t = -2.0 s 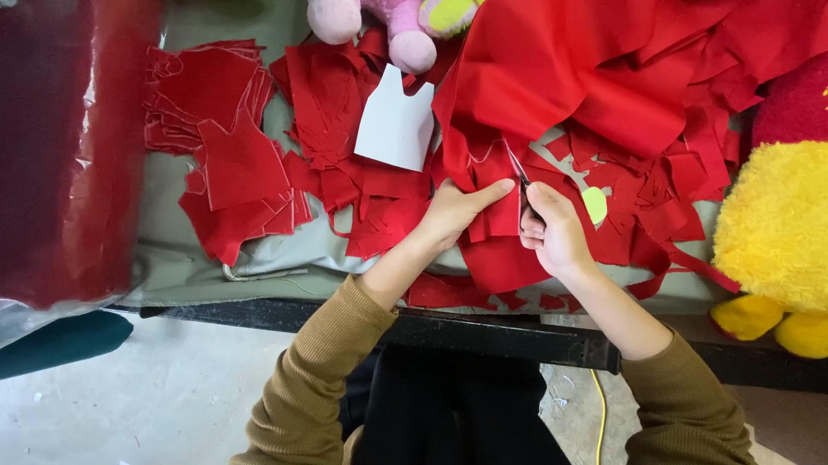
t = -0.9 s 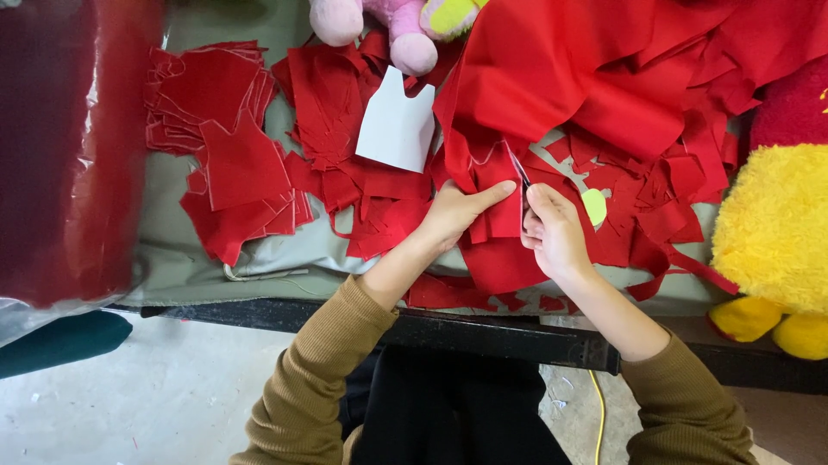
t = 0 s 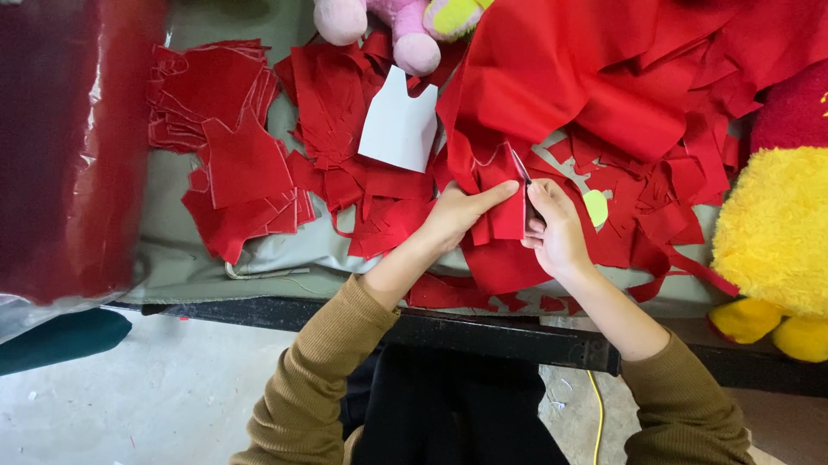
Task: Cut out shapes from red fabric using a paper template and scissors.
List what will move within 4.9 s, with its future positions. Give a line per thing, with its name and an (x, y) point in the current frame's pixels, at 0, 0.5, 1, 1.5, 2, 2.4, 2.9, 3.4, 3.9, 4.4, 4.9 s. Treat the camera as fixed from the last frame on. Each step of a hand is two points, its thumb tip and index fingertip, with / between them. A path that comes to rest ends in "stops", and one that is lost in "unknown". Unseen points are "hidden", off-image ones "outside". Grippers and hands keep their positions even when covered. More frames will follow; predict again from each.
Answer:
small black-handled scissors: (527, 180) (527, 177) (527, 177) (529, 178) (529, 179) (531, 179) (531, 179) (530, 174) (530, 175) (538, 177) (548, 183)
left hand: (531, 186)/(501, 178) (530, 187)/(507, 181) (529, 189)/(508, 180) (531, 187)/(508, 181) (531, 187)/(508, 180) (530, 187)/(507, 181) (534, 189)/(509, 183) (539, 192)/(510, 183) (542, 192)/(510, 184) (538, 193)/(510, 183) (530, 203)/(508, 178)
right hand: (532, 182)/(530, 202) (530, 177)/(531, 201) (528, 179)/(529, 201) (530, 182)/(531, 207) (531, 181)/(528, 202) (532, 182)/(527, 201) (531, 177)/(528, 201) (528, 171)/(530, 195) (532, 176)/(530, 195) (543, 179)/(532, 201) (554, 178)/(543, 199)

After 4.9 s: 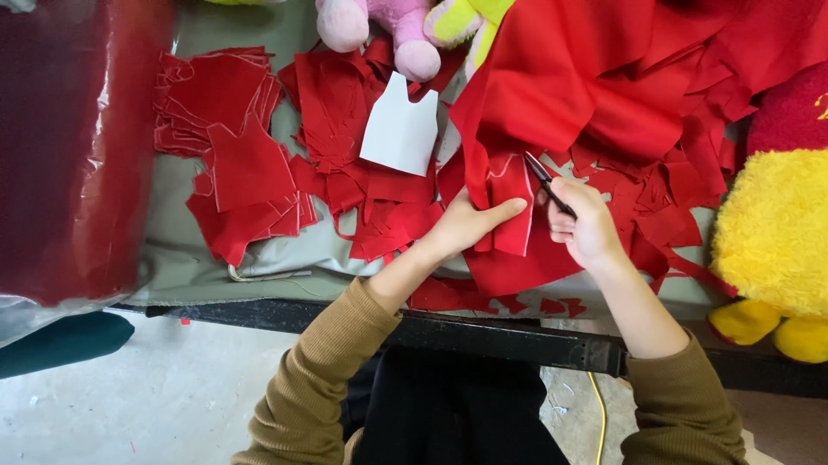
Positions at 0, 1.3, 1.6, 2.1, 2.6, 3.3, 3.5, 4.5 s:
small black-handled scissors: (547, 186) (557, 181) (572, 169) (558, 183) (596, 165) (616, 147) (608, 149) (590, 175)
large red fabric sheet: (554, 78) (560, 81) (562, 81) (561, 80) (557, 88) (583, 99) (582, 99) (571, 90)
left hand: (529, 205)/(507, 182) (523, 176)/(500, 198) (532, 158)/(492, 166) (516, 176)/(462, 149) (456, 138)/(461, 122) (478, 147)/(464, 127) (470, 137)/(467, 139) (502, 176)/(490, 132)
right hand: (553, 181)/(543, 202) (534, 206)/(543, 204) (537, 198)/(557, 182) (536, 205)/(552, 194) (555, 182)/(578, 174) (577, 150)/(603, 160) (573, 150)/(596, 163) (582, 193)/(599, 169)

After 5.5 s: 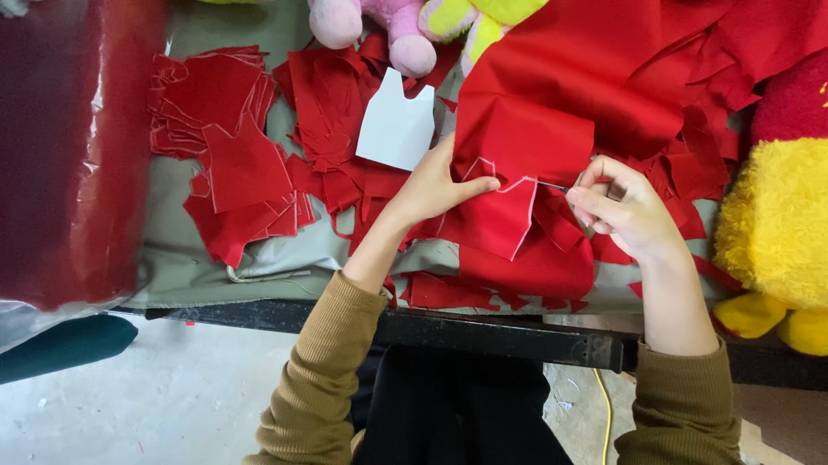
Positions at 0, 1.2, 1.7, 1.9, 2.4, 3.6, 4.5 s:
small black-handled scissors: (567, 190) (554, 207) (556, 198) (547, 195) (549, 193) (543, 184) (546, 182)
left hand: (501, 181)/(484, 124) (499, 186)/(488, 133) (503, 190)/(491, 135) (502, 192)/(490, 141) (501, 190)/(487, 136) (514, 242)/(493, 162) (505, 222)/(531, 189)
right hand: (571, 195)/(587, 200) (566, 215)/(557, 223) (566, 207)/(564, 216) (558, 197)/(552, 219) (559, 193)/(560, 210) (554, 185)/(552, 203) (552, 181)/(556, 201)

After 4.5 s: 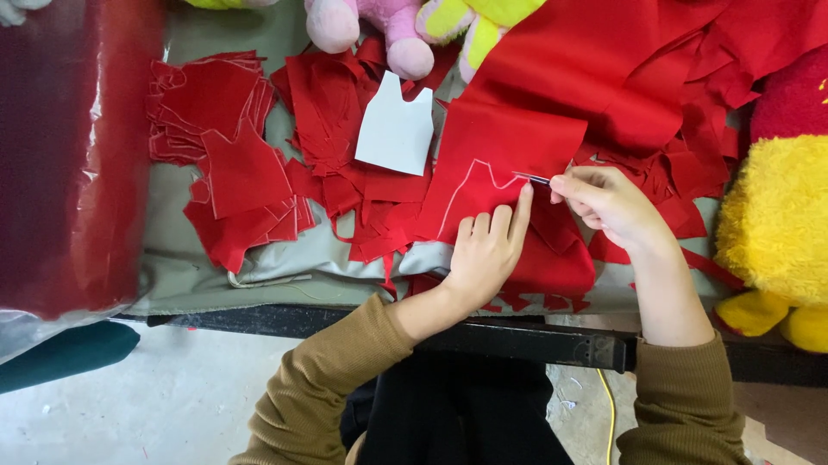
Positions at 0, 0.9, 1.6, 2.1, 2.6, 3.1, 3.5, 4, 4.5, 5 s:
left hand: (504, 221)/(530, 188) (507, 223)/(528, 189) (509, 223)/(528, 190) (511, 225)/(528, 191) (508, 226)/(528, 190) (542, 244)/(521, 190) (492, 191)/(442, 135) (482, 183)/(435, 130) (549, 225)/(500, 176) (492, 192)/(493, 160)

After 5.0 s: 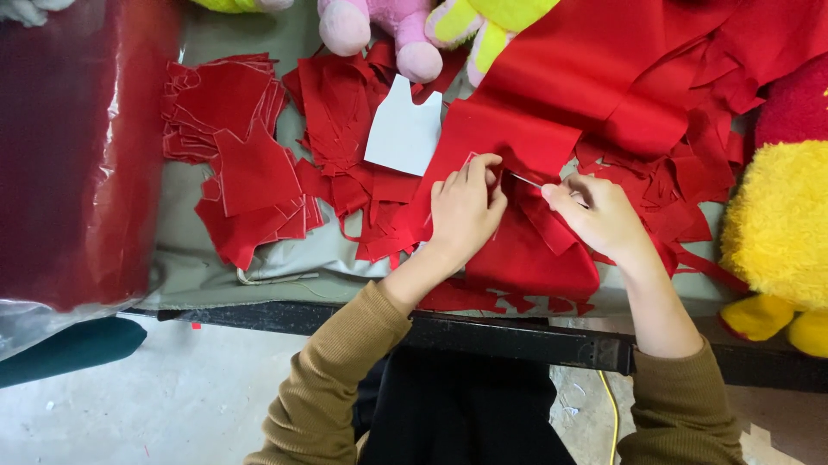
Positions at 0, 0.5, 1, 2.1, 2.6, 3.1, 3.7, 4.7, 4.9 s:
small black-handled scissors: (540, 186) (548, 185) (552, 184) (556, 184) (541, 184) (524, 177) (526, 179) (517, 177) (515, 177)
left hand: (494, 197)/(495, 165) (494, 194)/(496, 180) (505, 182)/(493, 168) (492, 160)/(471, 129) (511, 182)/(480, 136) (505, 182)/(476, 131) (504, 183)/(476, 132) (508, 187)/(482, 139) (511, 193)/(488, 145)
right hand: (548, 194)/(554, 209) (559, 182)/(559, 208) (560, 186)/(563, 208) (564, 187)/(567, 201) (547, 187)/(549, 196) (531, 177)/(534, 196) (531, 178)/(535, 192) (522, 178)/(526, 191) (522, 179)/(526, 192)

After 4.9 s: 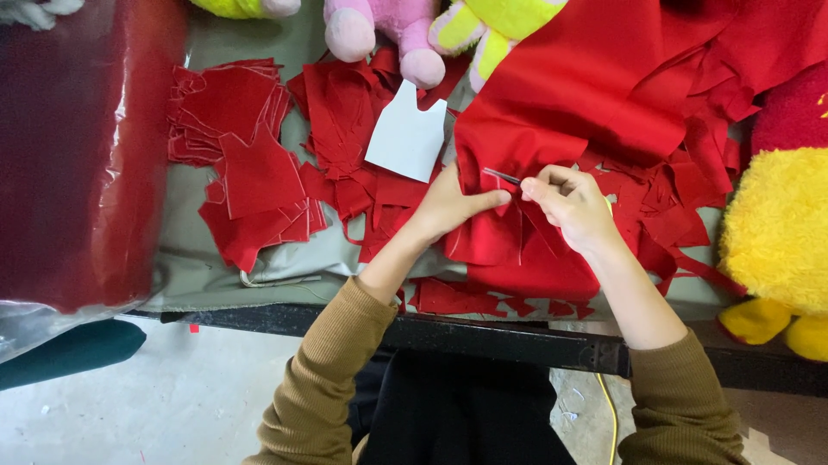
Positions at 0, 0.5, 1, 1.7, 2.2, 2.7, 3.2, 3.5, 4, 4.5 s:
small black-handled scissors: (516, 181) (528, 183) (503, 177) (502, 172) (489, 170) (484, 168) (485, 172) (576, 145) (605, 149) (607, 162)
chalk-outlined red fabric piece: hidden hidden hidden hidden hidden hidden (483, 231) (469, 193) (506, 160) (504, 188)
left hand: (513, 196)/(490, 149) (496, 180)/(477, 144) (500, 183)/(480, 146) (494, 187)/(482, 185) (503, 187)/(492, 188) (498, 190)/(489, 190) (500, 197)/(494, 190) (473, 156)/(474, 150) (474, 159)/(481, 142) (477, 167)/(479, 163)
right hand: (523, 182)/(527, 195) (534, 182)/(540, 196) (505, 173)/(513, 188) (508, 170)/(516, 182) (496, 169)/(508, 184) (488, 168)/(503, 183) (490, 173)/(504, 185) (591, 142)/(559, 172) (548, 180)/(581, 171) (573, 161)/(570, 166)

